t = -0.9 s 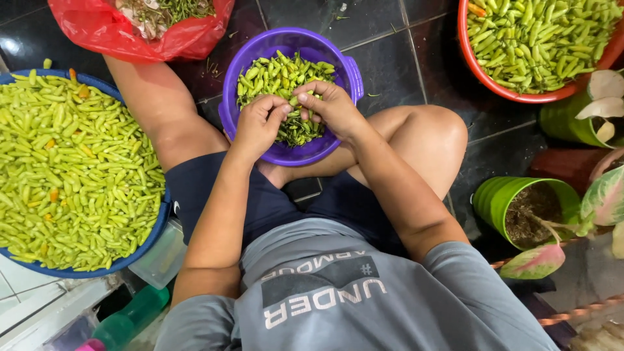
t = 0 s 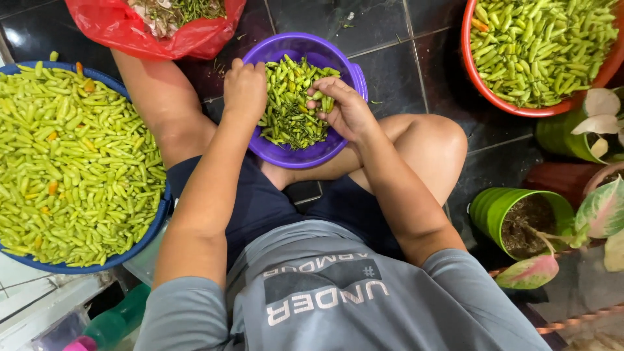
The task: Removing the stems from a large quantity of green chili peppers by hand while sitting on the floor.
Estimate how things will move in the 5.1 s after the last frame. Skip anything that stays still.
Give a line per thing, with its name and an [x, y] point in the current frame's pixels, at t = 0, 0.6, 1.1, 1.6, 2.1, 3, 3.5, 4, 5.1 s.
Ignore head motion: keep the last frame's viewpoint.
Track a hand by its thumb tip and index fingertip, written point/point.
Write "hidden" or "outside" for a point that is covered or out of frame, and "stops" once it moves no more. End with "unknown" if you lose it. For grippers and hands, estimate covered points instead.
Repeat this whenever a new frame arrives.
handful of green chili peppers: [325, 101] [326, 114] [301, 113] [318, 107] [315, 102] [302, 111] [317, 105] stops
green chili pepper: hidden hidden hidden hidden hidden [284, 108] [305, 85] hidden hidden
left hand: [253, 81]/[258, 73] [298, 95]/[293, 92] [281, 103]/[281, 106] [284, 94]/[286, 96] [272, 99]/[263, 89] [274, 96]/[276, 105] [245, 98]/[250, 84] [273, 103]/[264, 98] [275, 98]/[274, 104]
right hand: [320, 84]/[316, 85] [312, 109]/[317, 101] [283, 117]/[286, 99] [302, 110]/[307, 99] [312, 103]/[310, 88] [283, 117]/[284, 102] [310, 95]/[300, 79] [311, 92]/[309, 86] [308, 92]/[307, 87]

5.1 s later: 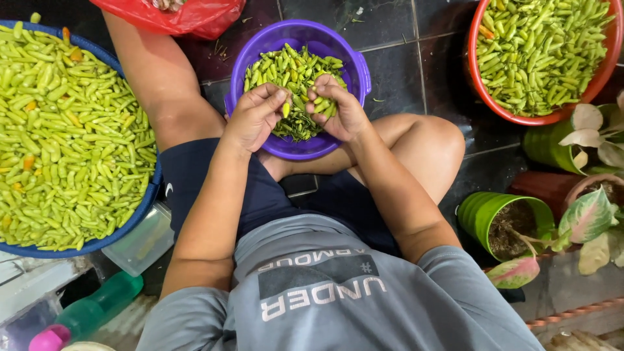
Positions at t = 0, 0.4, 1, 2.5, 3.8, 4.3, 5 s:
handful of green chili peppers: [325, 105] [309, 106] [317, 105] [311, 113] [315, 110] [309, 114] [324, 101]
green chili pepper: [286, 107] [291, 105] [299, 103] hidden hidden hidden hidden
green chili pepper: hidden hidden hidden hidden hidden [291, 105] [317, 84]
left hand: [284, 91]/[283, 97] [284, 90]/[284, 94] [291, 104]/[294, 102] [282, 98]/[286, 101] [261, 94]/[255, 89] [286, 113]/[284, 114] [262, 74]/[263, 73]
right hand: [317, 88]/[316, 84] [298, 102]/[300, 92] [299, 108]/[299, 98] [297, 115]/[297, 110] [307, 86]/[307, 94] [300, 95]/[298, 98] [325, 77]/[315, 87]

